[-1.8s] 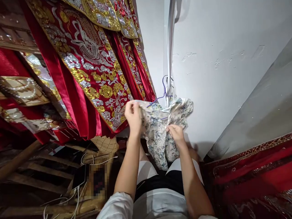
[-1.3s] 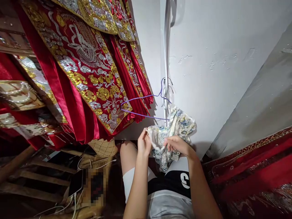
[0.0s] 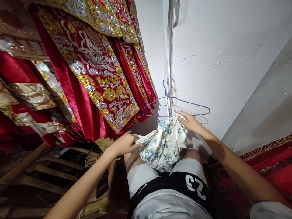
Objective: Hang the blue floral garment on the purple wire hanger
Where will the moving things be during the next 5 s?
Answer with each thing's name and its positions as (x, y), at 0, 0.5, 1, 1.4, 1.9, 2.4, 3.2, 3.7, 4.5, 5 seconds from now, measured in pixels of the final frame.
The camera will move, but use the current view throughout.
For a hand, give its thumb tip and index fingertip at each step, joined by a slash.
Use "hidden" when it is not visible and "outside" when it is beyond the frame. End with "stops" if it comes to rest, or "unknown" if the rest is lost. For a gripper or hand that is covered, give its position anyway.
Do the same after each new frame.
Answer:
blue floral garment: (164, 145) (166, 138) (165, 137) (174, 135) (175, 134) (173, 134) (155, 173) (171, 128) (168, 133) (171, 132)
purple wire hanger: (172, 105) (172, 104) (168, 103) (168, 101) (166, 100) (165, 101) (155, 142) (186, 100) (171, 107) (171, 107)
left hand: (142, 145)/(138, 148) (144, 120)/(142, 121) (146, 114)/(148, 113) (144, 105)/(145, 108) (148, 103)/(149, 105) (149, 105)/(150, 107) (164, 135)/(155, 132) (139, 124)/(147, 125) (153, 148)/(152, 146) (170, 148)/(166, 145)
right hand: (177, 119)/(174, 114) (181, 123)/(181, 126) (194, 112)/(190, 106) (202, 116)/(201, 118) unknown

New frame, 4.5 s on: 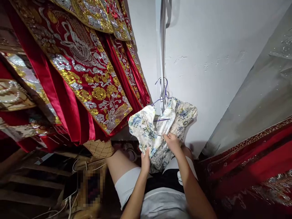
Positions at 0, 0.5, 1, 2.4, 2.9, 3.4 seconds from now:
blue floral garment: (162, 133) (164, 131) (164, 130) (170, 135) (169, 153) (164, 147)
left hand: (146, 148)/(145, 147) (163, 148)/(160, 144) (164, 149)/(162, 147) (152, 130)/(151, 132) (170, 137)/(169, 124) (150, 147)/(144, 150)
right hand: (163, 136)/(168, 142) (163, 143)/(165, 152) (166, 136)/(168, 143) (162, 145)/(168, 153) (168, 134)/(161, 134) (177, 125)/(170, 122)

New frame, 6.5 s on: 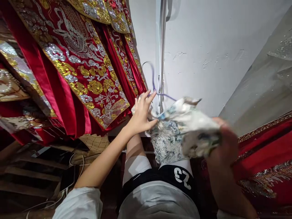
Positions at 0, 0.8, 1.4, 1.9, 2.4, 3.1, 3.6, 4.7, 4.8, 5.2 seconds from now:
blue floral garment: (180, 129) (142, 160) (147, 135) (153, 125) (154, 129) (154, 127) (157, 124) stops
purple wire hanger: (159, 97) (142, 132) (148, 105) (157, 97) (156, 100) stops
left hand: (161, 119)/(154, 93) (153, 129)/(152, 125) unknown
right hand: (206, 134)/(183, 131) (166, 129)/(173, 113) (170, 113)/(164, 95) (173, 109)/(174, 93) (166, 127)/(166, 122) (160, 139)/(161, 146) (153, 142)/(155, 149) (160, 129)/(158, 135) (160, 120)/(159, 126) (165, 101)/(164, 107)

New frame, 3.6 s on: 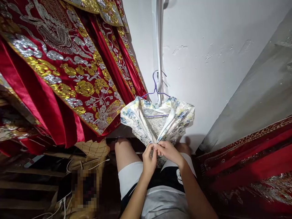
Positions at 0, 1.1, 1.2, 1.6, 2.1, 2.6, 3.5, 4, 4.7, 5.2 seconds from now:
blue floral garment: (157, 125) (158, 125) (156, 124) (156, 126) (159, 128) (163, 125) (166, 149) (161, 142) (159, 139) (161, 132)
purple wire hanger: (156, 100) (156, 100) (156, 100) (156, 100) (156, 100) (156, 100) (156, 100) (156, 100) (162, 103) (160, 98)
left hand: (156, 147)/(158, 148) (158, 149)/(159, 153) (158, 149)/(159, 153) (163, 149)/(164, 151) (145, 100)/(147, 102) (128, 125)/(129, 127) (158, 124)/(166, 123) (146, 140)/(143, 144) (131, 120)/(130, 124) (136, 107)/(138, 104)
right hand: (154, 144)/(156, 152) (162, 131)/(160, 137) (162, 122)/(160, 128) (166, 100)/(165, 106) (162, 113)/(163, 120) (163, 140)/(165, 146) (162, 128)/(161, 133) (173, 113)/(169, 109) (175, 119)/(169, 119) (191, 105)/(194, 92)

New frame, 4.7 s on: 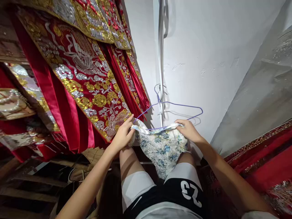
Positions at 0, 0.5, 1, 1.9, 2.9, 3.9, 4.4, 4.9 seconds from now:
blue floral garment: (162, 146) (164, 139) (168, 135) (166, 128) (141, 159) (161, 137) (159, 134) (163, 133)
purple wire hanger: (164, 112) (163, 107) (156, 103) (152, 97) (152, 128) (159, 111) (161, 111) (161, 111)
left hand: (136, 127)/(135, 132) (141, 115)/(142, 113) (139, 108)/(141, 111) (147, 101)/(145, 105) (152, 124)/(151, 111) (142, 137)/(143, 135) (148, 141)/(149, 144) (161, 154)/(160, 148)
right hand: (177, 127)/(171, 127) (191, 114)/(194, 102) (182, 107)/(171, 116) (194, 95)/(180, 98) (170, 126)/(169, 112) (170, 134)/(164, 117) (161, 143)/(163, 151) (161, 146)/(163, 154)

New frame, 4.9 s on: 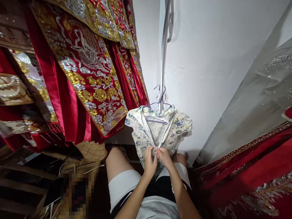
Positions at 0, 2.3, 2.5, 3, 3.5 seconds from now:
blue floral garment: (158, 134) (161, 153) (160, 158) (159, 146) (156, 141)
purple wire hanger: (159, 109) (159, 109) (159, 109) (159, 109) (167, 109)
left hand: (155, 154)/(155, 148) (161, 140)/(161, 135) (157, 135)/(162, 132) (138, 147)/(133, 150) (133, 126)/(133, 128)
right hand: (156, 146)/(157, 154) (164, 131)/(161, 140) (158, 144)/(161, 149) (174, 126)/(174, 124) (176, 123)/(177, 127)

